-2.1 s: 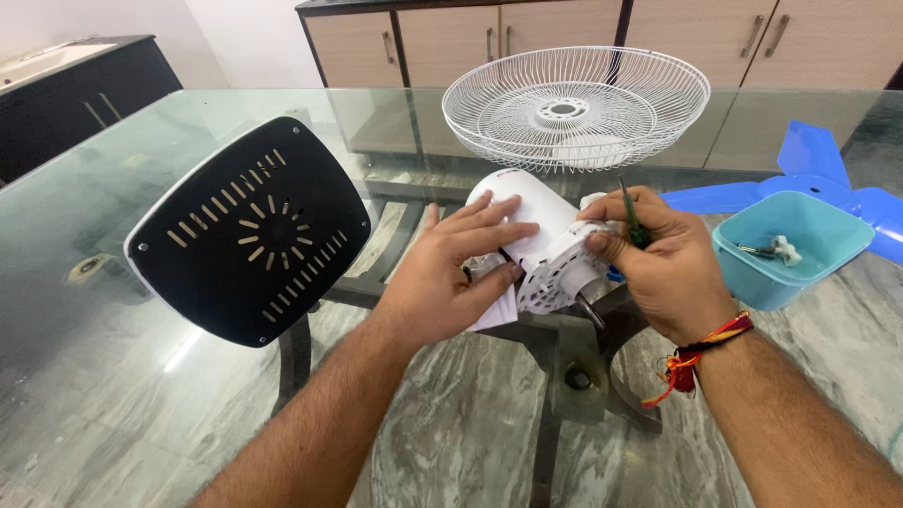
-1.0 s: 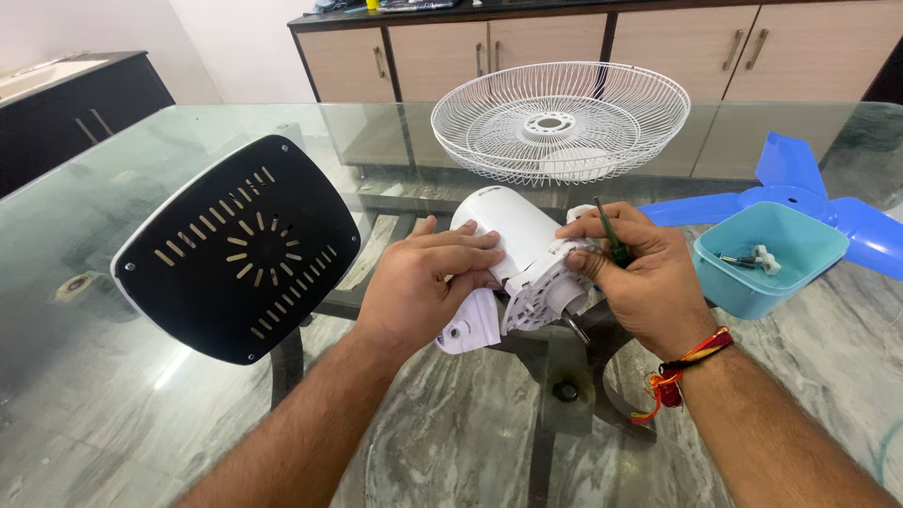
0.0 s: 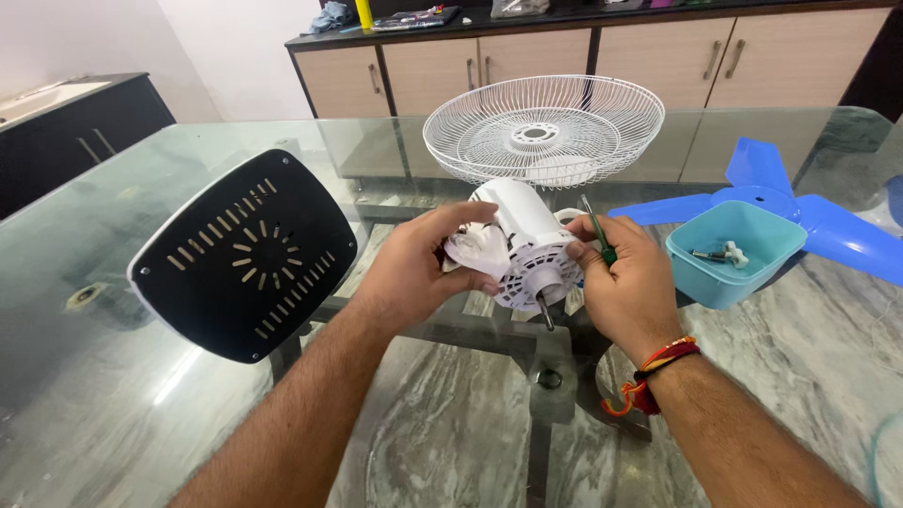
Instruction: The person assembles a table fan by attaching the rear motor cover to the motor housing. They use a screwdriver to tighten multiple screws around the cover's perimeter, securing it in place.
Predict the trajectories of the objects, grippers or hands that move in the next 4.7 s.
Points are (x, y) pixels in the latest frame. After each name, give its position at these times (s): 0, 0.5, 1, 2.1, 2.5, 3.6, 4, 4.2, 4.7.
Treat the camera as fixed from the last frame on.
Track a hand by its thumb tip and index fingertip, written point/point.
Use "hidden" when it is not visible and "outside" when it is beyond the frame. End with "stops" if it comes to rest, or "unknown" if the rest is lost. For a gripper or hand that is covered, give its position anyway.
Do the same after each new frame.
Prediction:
white fan motor housing: (519, 243) (531, 250) (500, 277) (484, 278) (462, 268) (462, 264) (440, 238) (432, 235) (434, 232)
fan base with black vented plate: (244, 255) (244, 255) (244, 255) (244, 255) (244, 255) (244, 255) (244, 255) (244, 255) (279, 250)
green-handled screwdriver: (601, 238) (624, 240) (585, 254) (568, 252) (548, 254) (555, 270) (593, 298) (583, 286) (627, 312)
small silver screw: (285, 159) (285, 159) (285, 159) (285, 159) (285, 159) (285, 159) (285, 159) (285, 159) (304, 159)
left hand: (497, 289)/(497, 214) (534, 273)/(545, 242) (516, 225)/(513, 210) (466, 261)/(490, 238) (416, 286)/(446, 261) (442, 315)/(438, 240) (410, 285)/(392, 234) (388, 287)/(382, 233) (261, 240)/(217, 178)
right hand: (571, 245)/(571, 233) (586, 236)/(574, 228) (551, 265)/(533, 247) (530, 258)/(522, 251) (512, 257)/(504, 249) (520, 265)/(527, 260) (583, 310)/(582, 291) (583, 298)/(585, 273) (432, 291)/(426, 223)

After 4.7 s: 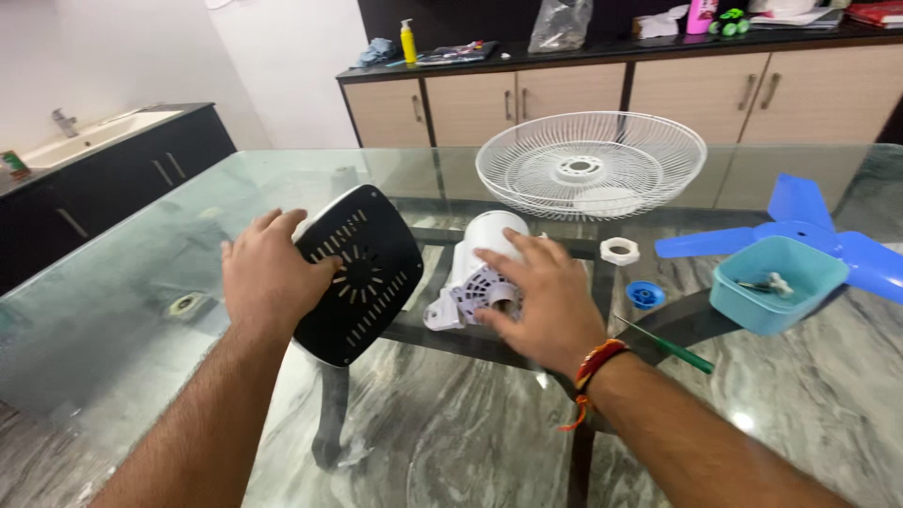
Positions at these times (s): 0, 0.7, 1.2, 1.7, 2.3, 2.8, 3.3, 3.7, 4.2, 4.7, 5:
white fan motor housing: (487, 264) (519, 239) (528, 237) stops
fan base with black vented plate: (350, 274) (349, 284) (343, 280) (366, 298) (429, 323) (440, 323) (435, 319) (443, 325) (437, 313) (455, 320) (458, 325)
green-handled screwdriver: (667, 346) (649, 343) (637, 342) (579, 372) (607, 361) (589, 354) (571, 355) (578, 360) (579, 358) (622, 327) (582, 286)
small silver screw: (372, 195) (385, 201) (386, 202) (413, 218) (493, 241) (498, 241) (498, 235) (494, 237) (497, 235) (512, 237) (521, 244)
left hand: (332, 264)/(299, 210) (309, 312)/(302, 296) (323, 324)/(296, 309) (340, 342)/(314, 316) (389, 371)/(366, 329) (424, 372)/(365, 312) (487, 340)/(494, 279) (485, 261)/(475, 221) (498, 263)/(474, 216) (500, 248)/(503, 218) (512, 249)/(507, 225)
right hand: (482, 317)/(480, 255) (549, 278)/(519, 234) (651, 353)/(669, 343) (587, 374)/(589, 365) (620, 343)/(609, 343) (582, 342)/(587, 345) (572, 341)/(567, 337) (561, 350)/(559, 341) (558, 344)/(560, 338) (591, 313)/(586, 299) (553, 267)/(561, 266)

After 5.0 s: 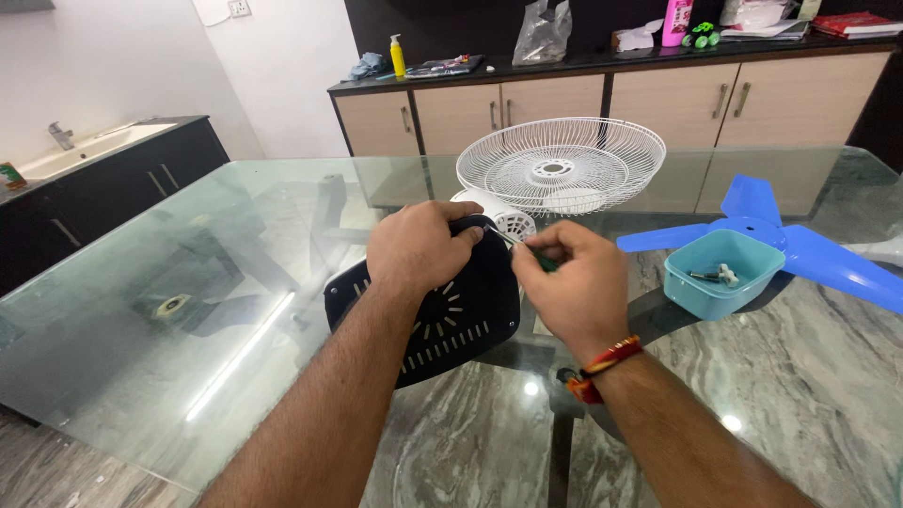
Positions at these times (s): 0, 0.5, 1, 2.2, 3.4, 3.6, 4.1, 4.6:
green-handled screwdriver: (533, 254) (523, 249) (519, 249) (525, 254) (523, 247) (522, 247) (519, 245) (508, 241)
left hand: (479, 233)/(476, 211) (478, 231)/(476, 210) (456, 248)/(481, 210) (469, 238)/(475, 219) stops

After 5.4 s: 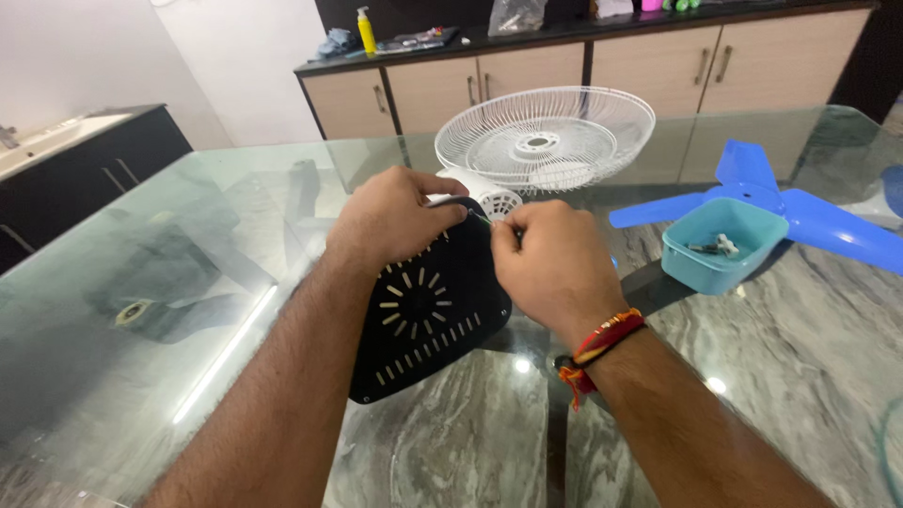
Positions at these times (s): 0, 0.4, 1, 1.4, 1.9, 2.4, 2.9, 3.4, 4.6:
fan base with black vented plate: (409, 299) (411, 298) (407, 292) (408, 282) stops
green-handled screwdriver: (498, 226) (505, 215) (498, 209) (525, 201) (539, 200) (530, 206) (517, 203) (507, 216) (510, 200)
small silver screw: (471, 212) (469, 208) (465, 204) (466, 200) (467, 195) (467, 191) (468, 186) (469, 185) (468, 193)
left hand: (457, 219)/(460, 194) (459, 216)/(460, 194) (456, 210)/(456, 190) (457, 198)/(455, 175) (458, 198)/(454, 180) (459, 198)/(455, 178) (460, 197)/(458, 179) (460, 199)/(458, 179) (455, 208)/(460, 183)
right hand: (496, 222)/(506, 238) (497, 221)/(499, 218) (509, 218)/(495, 207) (509, 207)/(511, 217) (521, 205)/(529, 197) (519, 205)/(523, 208) (511, 205)/(515, 203) (499, 229)/(505, 215) (508, 196)/(514, 190)

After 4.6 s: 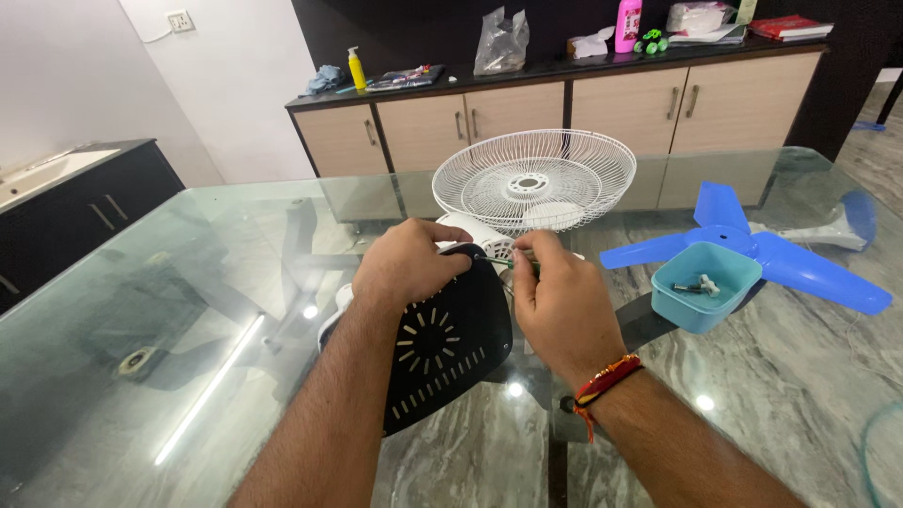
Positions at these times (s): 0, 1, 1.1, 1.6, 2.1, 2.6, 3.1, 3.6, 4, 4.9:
right hand: (515, 260)/(519, 253) (508, 265)/(518, 255) (505, 264)/(517, 246) (502, 265)/(513, 248) (505, 268)/(514, 247) (499, 268)/(507, 263) (504, 269)/(510, 269) (503, 272)/(505, 263) (507, 271)/(502, 256) (479, 254)/(488, 272)

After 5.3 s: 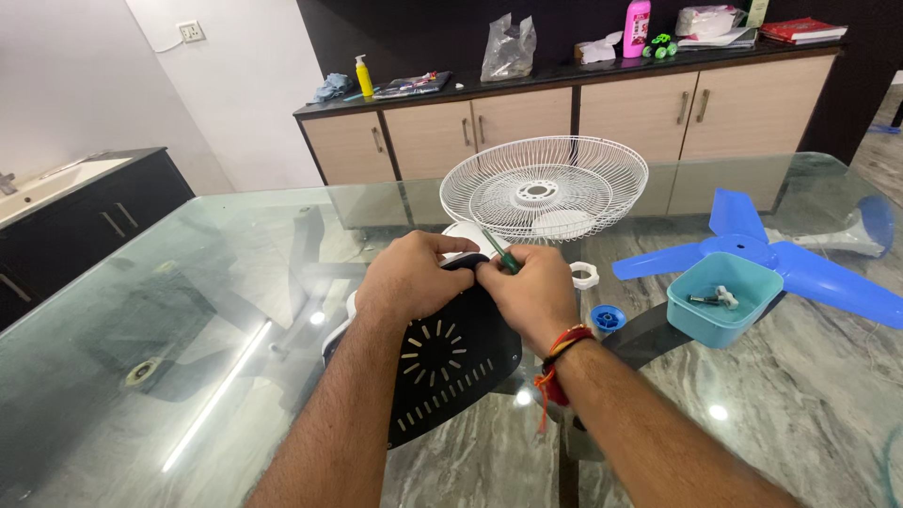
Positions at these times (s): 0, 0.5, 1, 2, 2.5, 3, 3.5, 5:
green-handled screwdriver: (504, 255) (540, 275) (621, 329) (608, 353) (609, 347) (634, 375) (634, 375) (530, 339)
left hand: (463, 282)/(472, 250) (465, 283)/(474, 250) (475, 272)/(463, 240) (577, 341)/(573, 337) (574, 343)/(559, 340) (566, 346)/(549, 313) (553, 371)/(549, 324) (460, 396)/(460, 386)
right hand: (483, 269)/(490, 282) (510, 287)/(513, 284) (590, 330)/(583, 335) (594, 360)/(583, 344) (612, 354)/(611, 316) (700, 300)/(698, 293) (734, 277)/(729, 271) (505, 344)/(507, 328)

